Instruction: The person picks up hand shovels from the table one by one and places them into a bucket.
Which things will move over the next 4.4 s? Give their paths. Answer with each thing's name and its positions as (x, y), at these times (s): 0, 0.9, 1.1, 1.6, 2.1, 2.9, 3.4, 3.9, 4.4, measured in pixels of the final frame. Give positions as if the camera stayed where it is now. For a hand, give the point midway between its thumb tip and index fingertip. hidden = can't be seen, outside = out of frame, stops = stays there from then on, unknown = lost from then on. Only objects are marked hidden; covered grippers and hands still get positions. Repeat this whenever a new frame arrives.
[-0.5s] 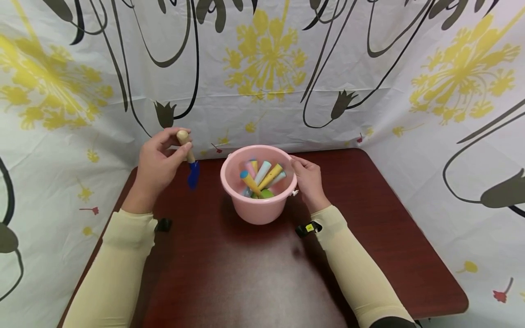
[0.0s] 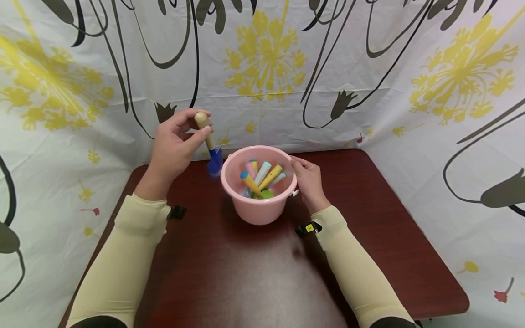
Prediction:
blue hand shovel with wooden handle: (211, 146) (239, 152) (241, 155) (244, 166) (252, 176) (255, 179) (261, 182) (265, 187) (267, 190)
left hand: (214, 122) (248, 131) (251, 136) (256, 150) (261, 164) (267, 174) (271, 180) (272, 189) (275, 191)

